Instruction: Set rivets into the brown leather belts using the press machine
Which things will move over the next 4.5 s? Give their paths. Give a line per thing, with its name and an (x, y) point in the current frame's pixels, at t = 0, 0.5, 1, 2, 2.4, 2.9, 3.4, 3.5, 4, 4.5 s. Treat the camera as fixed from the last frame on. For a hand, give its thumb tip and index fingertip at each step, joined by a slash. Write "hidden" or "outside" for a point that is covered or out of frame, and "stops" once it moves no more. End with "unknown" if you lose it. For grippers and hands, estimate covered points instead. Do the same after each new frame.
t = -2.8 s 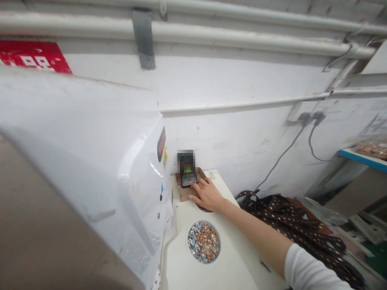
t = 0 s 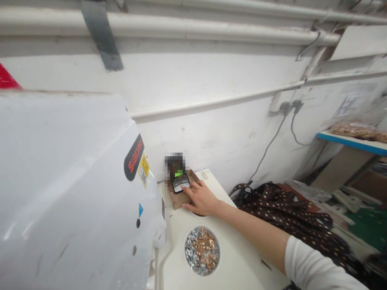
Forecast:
right hand: (182, 206)/(182, 188) (182, 206)/(182, 188) outside outside outside outside outside outside outside outside

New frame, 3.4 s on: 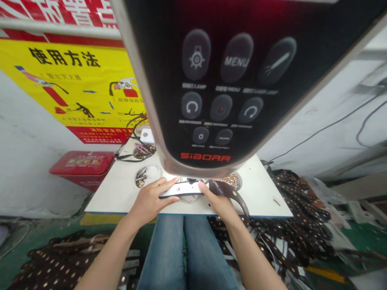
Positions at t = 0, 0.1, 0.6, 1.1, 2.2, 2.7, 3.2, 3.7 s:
brown studded belt with white strip: (215, 188) (215, 185) (223, 193) (224, 187) (233, 193) (233, 211) (233, 196) (165, 267)
left hand: (178, 195)/(177, 176) (176, 194)/(176, 177) (180, 204)/(179, 182) (180, 192)/(180, 176) (176, 184)/(180, 179) (181, 198)/(183, 194) (185, 185)/(185, 180) (149, 231)/(181, 265)
right hand: (200, 181)/(200, 181) (199, 181)/(198, 181) (200, 188)/(202, 188) (200, 182)/(201, 181) (200, 183)/(201, 182) (198, 196)/(201, 197) (199, 182)/(201, 183) outside

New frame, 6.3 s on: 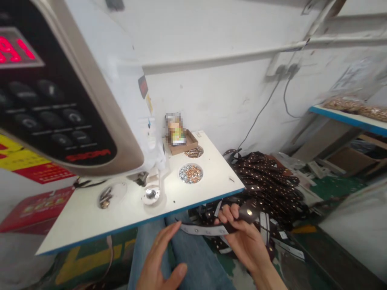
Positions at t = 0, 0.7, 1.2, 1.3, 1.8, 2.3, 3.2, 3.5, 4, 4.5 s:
brown studded belt with white strip: (235, 223) (172, 213) (164, 186) (163, 187) (163, 187) (169, 196) (177, 200) (178, 184) (178, 182) (185, 184)
left hand: (184, 261)/(180, 226) (151, 234)/(150, 215) (146, 205)/(143, 189) (145, 204)/(141, 188) (142, 206)/(141, 188) (145, 214)/(142, 193) (147, 219)/(147, 195) (144, 206)/(143, 186) (141, 209)/(142, 188) (135, 197)/(141, 187)
right hand: (235, 220)/(240, 216) (176, 201)/(176, 197) (163, 179)/(165, 181) (163, 178)/(165, 181) (161, 179)/(164, 182) (149, 197)/(155, 195) (148, 201)/(154, 197) (156, 186)/(160, 184) (154, 189)/(159, 186) (158, 187)/(162, 185)

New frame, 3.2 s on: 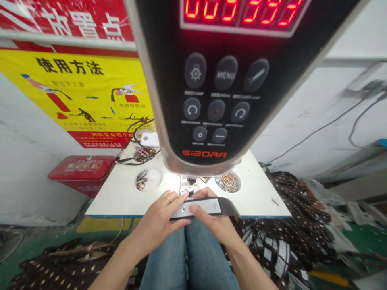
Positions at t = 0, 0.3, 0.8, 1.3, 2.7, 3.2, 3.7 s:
brown studded belt with white strip: (223, 206) (220, 187) (224, 187) (231, 191) (235, 207) (230, 188) (229, 187)
left hand: (184, 213)/(187, 189) (180, 198)/(180, 178) (182, 202)/(181, 180) (176, 188)/(178, 178) unknown
right hand: (196, 199)/(198, 195) (199, 183)/(200, 182) (199, 186)/(201, 184) (200, 184)/(202, 183) (201, 202)/(202, 199) (201, 184)/(202, 183) (200, 184)/(202, 183)

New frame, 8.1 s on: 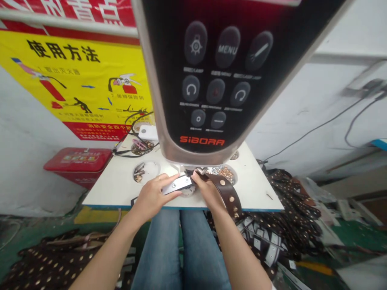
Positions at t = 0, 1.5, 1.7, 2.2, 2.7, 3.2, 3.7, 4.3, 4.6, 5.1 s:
brown studded belt with white strip: (209, 180) (213, 181) (212, 179) (220, 184) (213, 180) (216, 207) (221, 177) (233, 197) (228, 179) (229, 177)
left hand: (181, 190)/(181, 174) (178, 196)/(178, 175) (178, 195)/(176, 175) (180, 198)/(180, 183) (172, 184)/(175, 176) (178, 198)/(180, 196) (173, 180)/(171, 176) (177, 191)/(172, 191) (179, 180)/(178, 177) (181, 178)/(174, 177)

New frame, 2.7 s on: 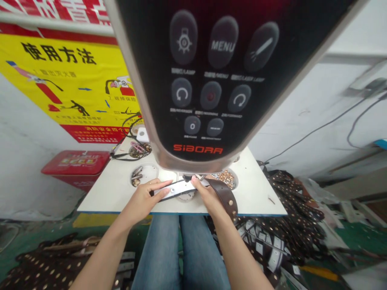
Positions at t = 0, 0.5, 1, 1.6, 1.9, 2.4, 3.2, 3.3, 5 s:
brown studded belt with white strip: (213, 184) (215, 214) (221, 182) (234, 204) (229, 185) (229, 182) (165, 285) (105, 276) hidden
left hand: (170, 189)/(174, 181) (176, 205)/(178, 202) (171, 185)/(170, 180) (175, 197)/(170, 197) (178, 185)/(176, 182) (179, 183)/(172, 182) outside/(174, 287) outside/(108, 279) unknown
right hand: (193, 177)/(192, 181) (192, 203)/(195, 203) (195, 177)/(195, 179) (194, 197)/(197, 196) (196, 180)/(197, 181) (197, 179)/(199, 181) outside outside (262, 216)/(258, 217)

